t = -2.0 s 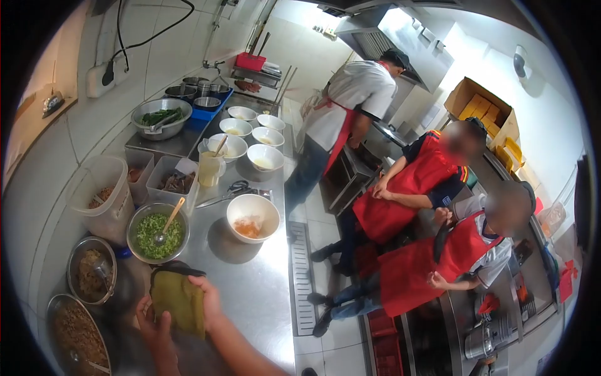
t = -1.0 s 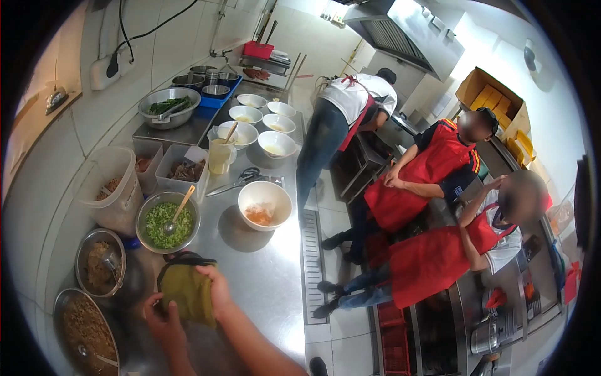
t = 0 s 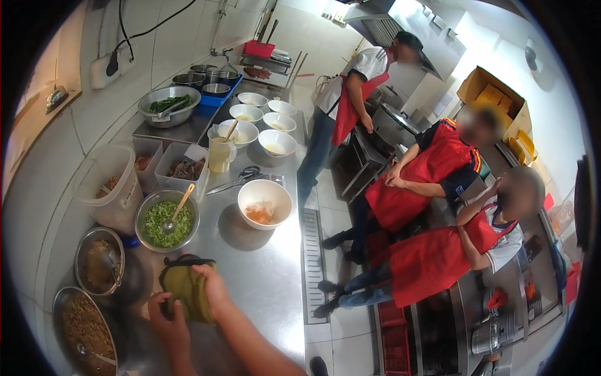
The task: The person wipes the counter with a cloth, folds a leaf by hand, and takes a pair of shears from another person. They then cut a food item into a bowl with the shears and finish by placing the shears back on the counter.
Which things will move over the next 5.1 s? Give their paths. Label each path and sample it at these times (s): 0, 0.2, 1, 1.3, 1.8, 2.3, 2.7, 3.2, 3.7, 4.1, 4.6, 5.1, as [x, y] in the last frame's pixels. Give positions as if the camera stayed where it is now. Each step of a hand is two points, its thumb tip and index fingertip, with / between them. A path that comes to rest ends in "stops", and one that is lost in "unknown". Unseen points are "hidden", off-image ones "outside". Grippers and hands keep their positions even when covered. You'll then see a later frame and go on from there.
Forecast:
right hand: [196, 263]/[181, 264] [194, 267]/[182, 258] [192, 267]/[181, 257] [191, 268]/[181, 258] [191, 268]/[182, 260] [187, 268]/[181, 258] [187, 263]/[187, 246] [191, 260]/[189, 247] [189, 260]/[187, 249] stops

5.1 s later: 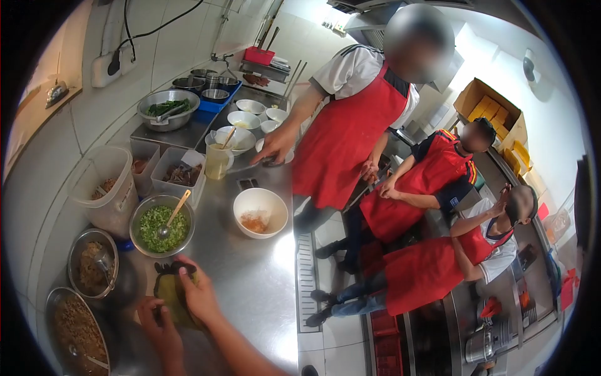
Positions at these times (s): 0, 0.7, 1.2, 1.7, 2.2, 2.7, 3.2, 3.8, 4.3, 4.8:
olive green cloth with dark trim: [173, 293] [173, 293] [160, 290] [163, 291] [162, 291] [163, 291] [174, 295] [181, 303] [178, 307] [174, 305]
left hand: [163, 310]/[160, 305] [167, 312]/[161, 304] [160, 311]/[150, 302] [159, 310]/[152, 301] [160, 311]/[148, 297] [160, 311]/[151, 304] [168, 312]/[154, 299] [180, 312]/[148, 287] [171, 305]/[149, 296] [172, 306]/[150, 294]
right hand: [181, 268]/[179, 258] [181, 268]/[178, 257] [159, 288]/[150, 272] [157, 296]/[154, 270] [155, 298]/[154, 270] [157, 304]/[155, 271] [177, 289]/[175, 257] [178, 282]/[171, 260] [169, 279]/[164, 267] [173, 274]/[167, 269]

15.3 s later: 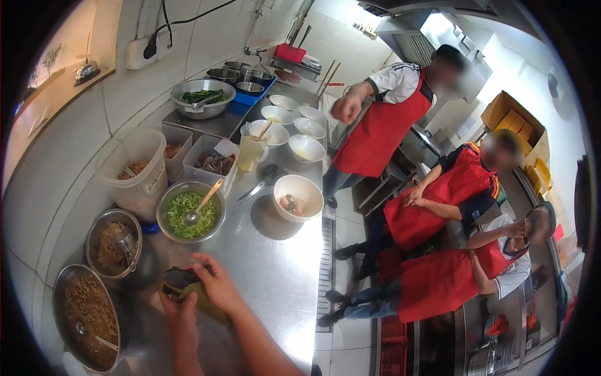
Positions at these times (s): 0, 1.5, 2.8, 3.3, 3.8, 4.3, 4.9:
olive green cloth with dark trim: [193, 289] [192, 288] [192, 289] [192, 289] [198, 294] [196, 290] [165, 307]
right hand: [196, 265]/[193, 256] [196, 266]/[193, 255] [195, 266]/[193, 256] [195, 266]/[192, 255] [191, 270]/[186, 261] [197, 268]/[193, 258] [182, 273]/[181, 268]

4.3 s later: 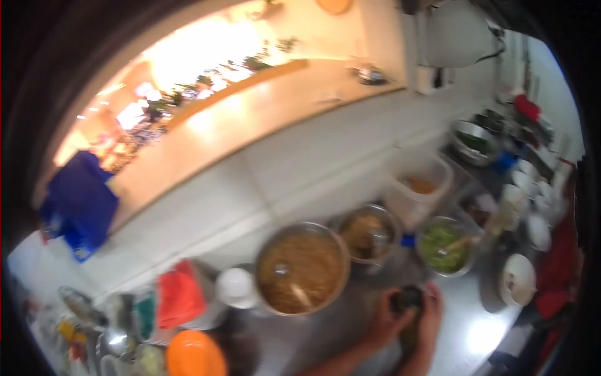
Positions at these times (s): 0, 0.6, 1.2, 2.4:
olive green cloth with dark trim: [408, 310] [413, 314] [425, 303] [378, 291]
left hand: [413, 314]/[401, 290] outside outside [416, 366]/[443, 368]
right hand: [424, 295]/[425, 284] [415, 291]/[415, 287] [396, 282]/[398, 279] [394, 275]/[395, 271]

